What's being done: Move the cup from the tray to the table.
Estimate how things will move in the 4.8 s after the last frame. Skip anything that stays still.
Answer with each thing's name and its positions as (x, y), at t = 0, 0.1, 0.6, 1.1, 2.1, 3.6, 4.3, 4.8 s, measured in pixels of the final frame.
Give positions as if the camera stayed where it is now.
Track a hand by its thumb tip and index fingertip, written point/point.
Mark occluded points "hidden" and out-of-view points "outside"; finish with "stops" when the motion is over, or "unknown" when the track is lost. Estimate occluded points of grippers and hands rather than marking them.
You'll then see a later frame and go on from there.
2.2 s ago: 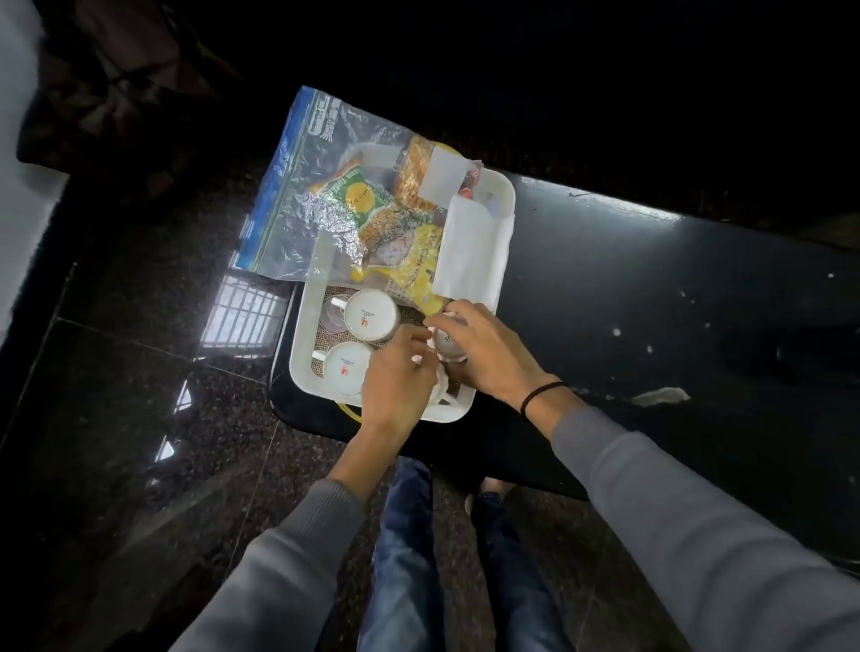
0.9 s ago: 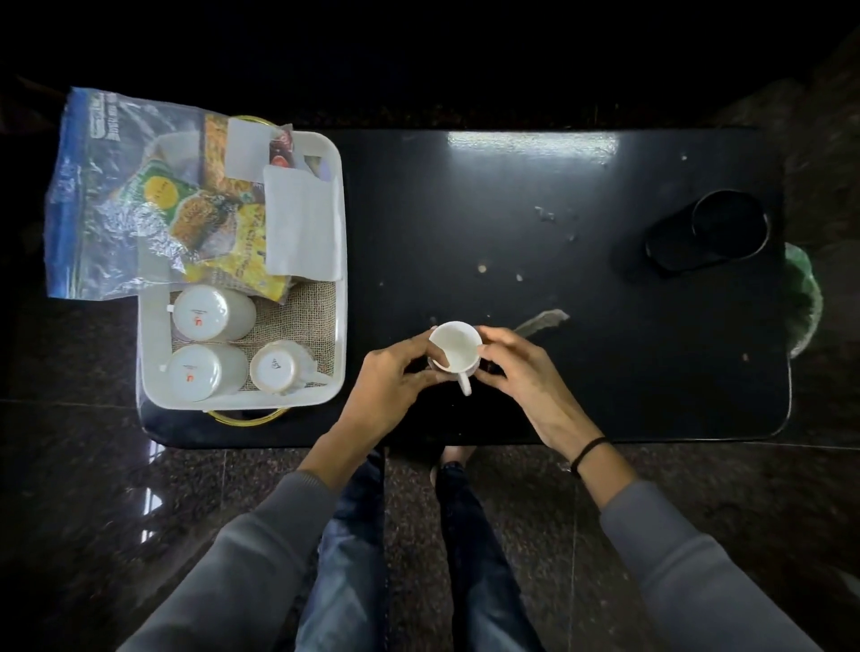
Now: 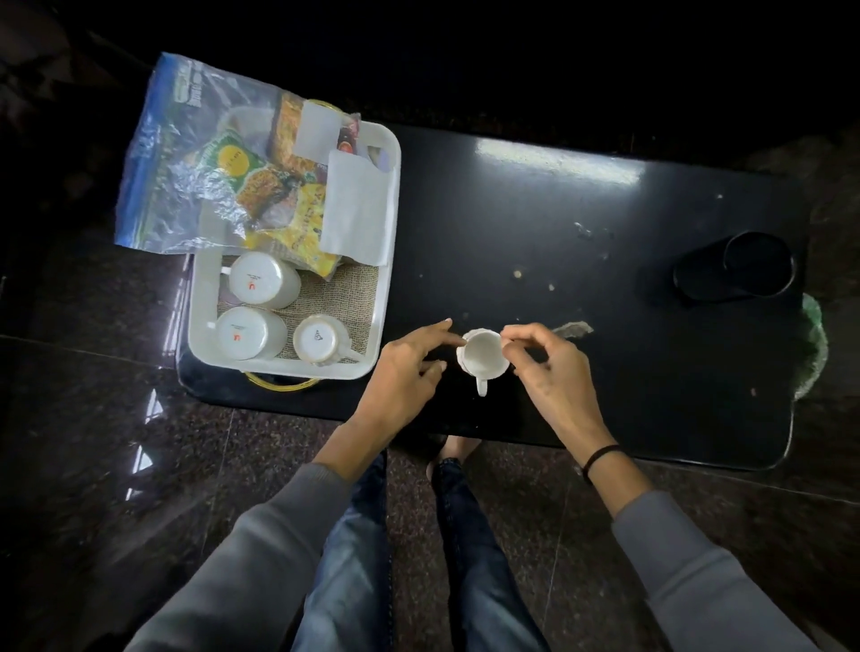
patterned white cup with scalloped base: (321, 340) (321, 340) (322, 340) (330, 336) (614, 385) (602, 372) (599, 373) (609, 375)
left hand: (435, 364)/(460, 339) (419, 360)/(438, 336) (328, 363)/(305, 315) (343, 358)/(318, 301) (579, 379)/(579, 386) (579, 385)/(593, 332) (596, 380)/(584, 377) (453, 312)/(456, 307)
right hand: (509, 343)/(501, 336) (491, 337)/(485, 334) (337, 363)/(337, 328) (336, 355)/(338, 312) (597, 381)/(622, 389) (609, 397)/(643, 356) (628, 370)/(628, 352) (471, 305)/(470, 303)

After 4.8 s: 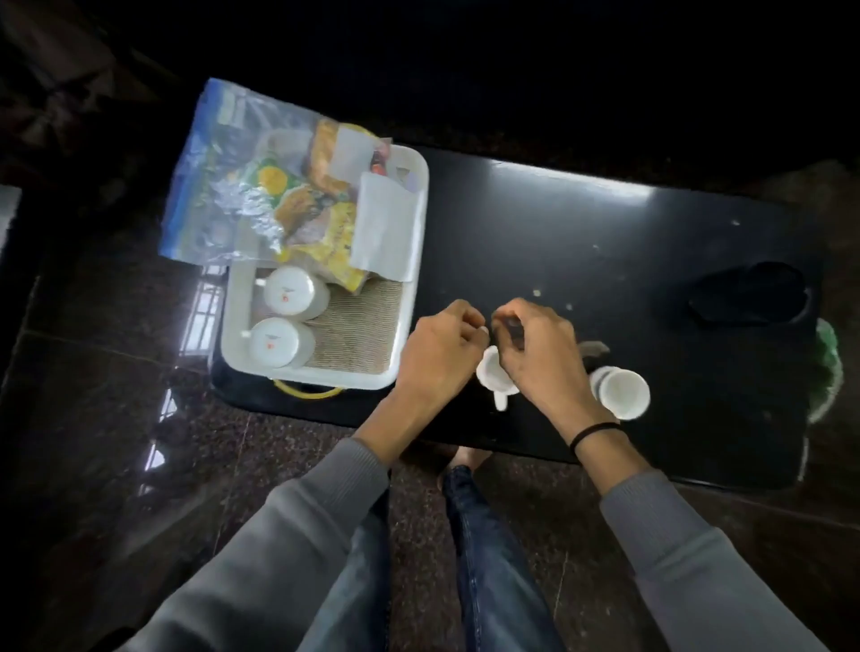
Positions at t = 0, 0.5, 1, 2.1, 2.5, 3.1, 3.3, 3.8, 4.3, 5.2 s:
plain white mug: (279, 343) (291, 332) (298, 348) (508, 286) (505, 290) (502, 295) (503, 299) (508, 299) stops
plain white mug: (294, 292) (294, 292) (294, 292) (294, 292) (294, 292) (294, 292) (294, 292) (294, 292) (284, 290) (333, 304)
left hand: (480, 330)/(482, 325) (307, 331)/(256, 294) (317, 350)/(259, 314) (475, 294)/(483, 297) (484, 309)/(489, 278) (499, 326)/(496, 279) (493, 325)/(498, 277) (491, 320)/(489, 266) (358, 286)/(352, 265) (346, 291)/(313, 274)
right hand: (497, 325)/(496, 322) (314, 311)/(316, 315) (327, 333)/(327, 337) (479, 293)/(528, 271) (489, 268)/(535, 275) (500, 261)/(540, 284) (501, 261)/(539, 291) (522, 270)/(549, 295) (372, 264)/(392, 276) (343, 280)/(356, 290)

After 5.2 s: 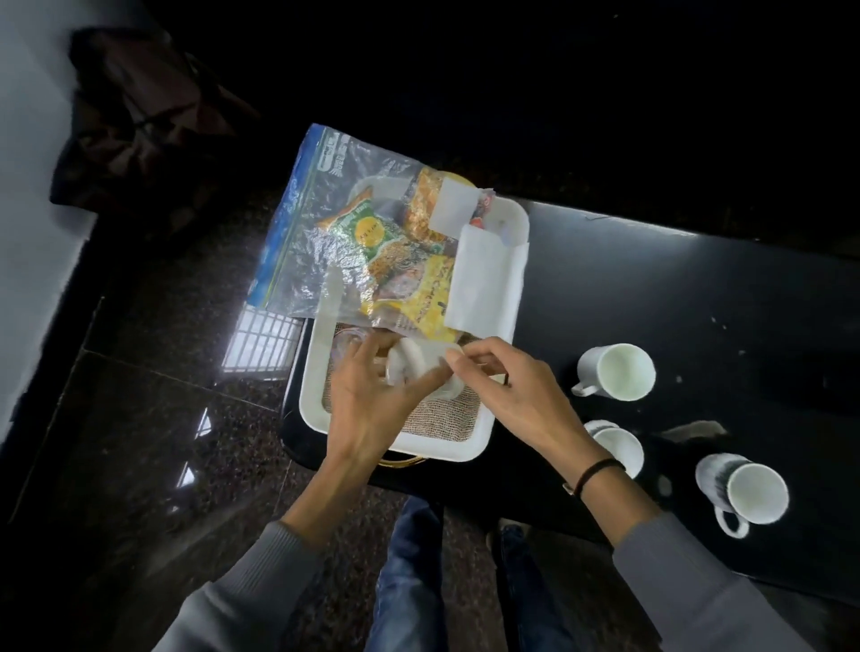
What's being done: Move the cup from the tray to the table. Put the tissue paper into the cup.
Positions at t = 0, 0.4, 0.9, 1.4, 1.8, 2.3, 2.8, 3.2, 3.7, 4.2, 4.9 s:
plain white mug: (423, 367) (612, 388) (748, 394) (714, 393) (713, 393) (725, 397) (742, 399) stops
white tissue paper: (485, 282) (485, 282) (485, 282) (485, 282) (485, 282) (485, 282) (485, 282) (485, 282) (491, 277) (485, 290) (518, 306)
left hand: (452, 364)/(413, 340) (616, 376)/(615, 384) (720, 428)/(734, 393) (711, 432)/(714, 389) (724, 428)/(728, 397) (699, 396)/(699, 373) (542, 334)/(557, 320) (464, 284)/(440, 255) (487, 277)/(457, 247) (475, 273)/(471, 277) (518, 285)/(517, 300)
right hand: (452, 352)/(455, 358) (642, 406)/(645, 354) (742, 414)/(790, 373) (715, 418)/(760, 372) (711, 417)/(761, 368) (725, 397)/(752, 357) (560, 346)/(562, 321) (486, 283)/(512, 255) (508, 266)/(541, 243) (514, 284)/(509, 278) (528, 274)/(527, 282)

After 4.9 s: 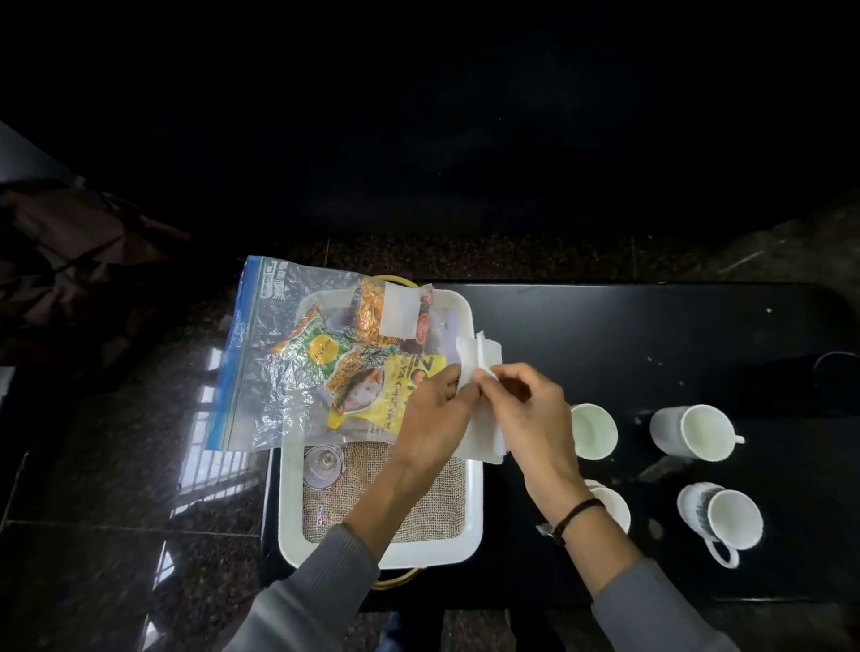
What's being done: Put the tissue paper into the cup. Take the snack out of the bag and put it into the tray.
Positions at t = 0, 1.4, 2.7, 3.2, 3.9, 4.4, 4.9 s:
white tissue paper: (480, 397) outside (830, 385) stops
clear zip bag with blue seal: (322, 356) (322, 356) (322, 356) (322, 356) (334, 344) (336, 340) (366, 320)
yellow soya chunks packet: (383, 394) (383, 394) (383, 394) (383, 394) (383, 394) (383, 394) (391, 449)
left hand: (476, 379)/(478, 390) (858, 394)/(857, 398) (812, 417)/(807, 415) (600, 411)/(607, 406) (254, 401)/(239, 373) (222, 399)/(237, 392) (303, 438)/(317, 433)
right hand: (483, 369)/(484, 375) outside outside (642, 413)/(636, 426) (345, 386)/(350, 389) (320, 383)/(322, 384) (274, 391)/(317, 392)

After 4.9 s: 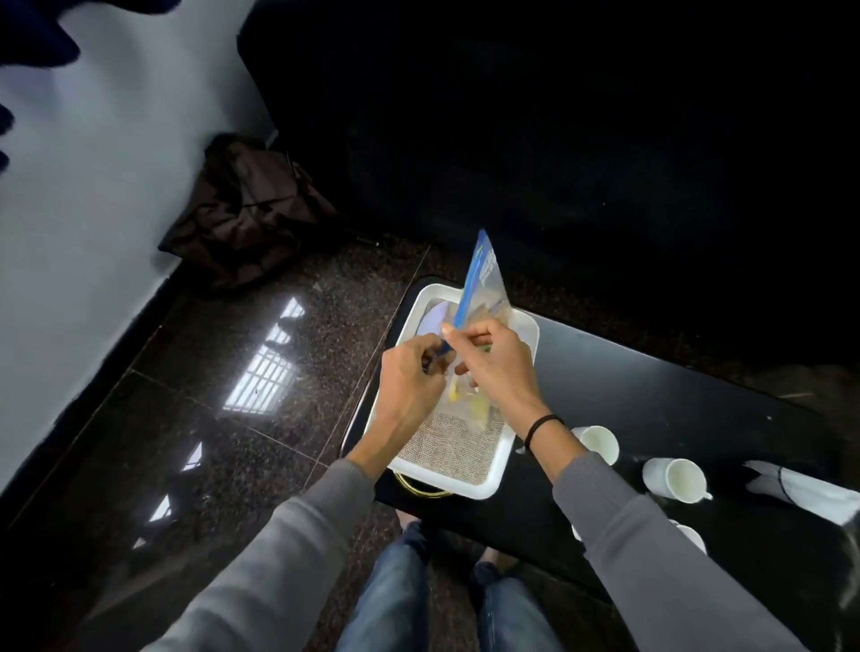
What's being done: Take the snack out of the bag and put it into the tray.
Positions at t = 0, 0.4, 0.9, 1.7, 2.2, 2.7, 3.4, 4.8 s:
clear zip bag with blue seal: (478, 312) (473, 336) (464, 342) (469, 354) (469, 355) (464, 368) (490, 421) (504, 388)
yellow soya chunks packet: (468, 397) hidden hidden hidden hidden hidden hidden (451, 327)
left hand: (440, 360)/(453, 359) (474, 394)/(485, 391) (476, 365)/(486, 374) (485, 383)/(488, 388) (467, 373)/(461, 388) (437, 396)/(433, 411) (356, 326)/(360, 344) (427, 352)/(449, 365)
right hand: (447, 326)/(459, 338) (481, 358)/(475, 366) (480, 381)/(476, 381) (492, 391)/(488, 382) (525, 381)/(522, 387) (523, 387)/(537, 384) (541, 364)/(488, 362) (464, 376)/(466, 368)

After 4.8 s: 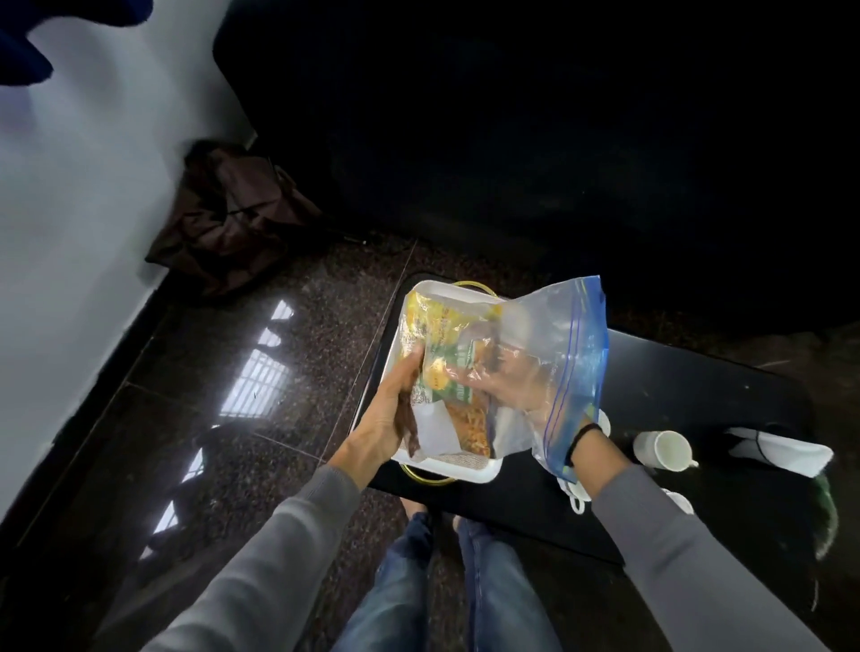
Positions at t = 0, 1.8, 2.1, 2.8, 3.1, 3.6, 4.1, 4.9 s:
clear zip bag with blue seal: (500, 376) (432, 377) (457, 380) (488, 394) (474, 391) (428, 362) (401, 374) (413, 375)
green snack packet: (450, 366) (482, 305) stops
yellow soya chunks packet: (446, 323) (385, 345) (414, 336) (455, 338) (468, 347) (513, 345) (519, 366) (492, 377)
left hand: (427, 349)/(448, 359) (371, 358)/(387, 366) (396, 352)/(412, 361) (409, 342)/(429, 356) (397, 347)/(412, 360) (362, 339)/(376, 349) (333, 354)/(364, 360) (345, 350)/(375, 354)
right hand: (464, 369)/(464, 361) (503, 322)/(505, 323) (501, 348)/(499, 362) (448, 340)/(451, 339) (468, 346)/(471, 346) (512, 340)/(514, 337) (523, 359)/(527, 362) (491, 365)/(504, 360)

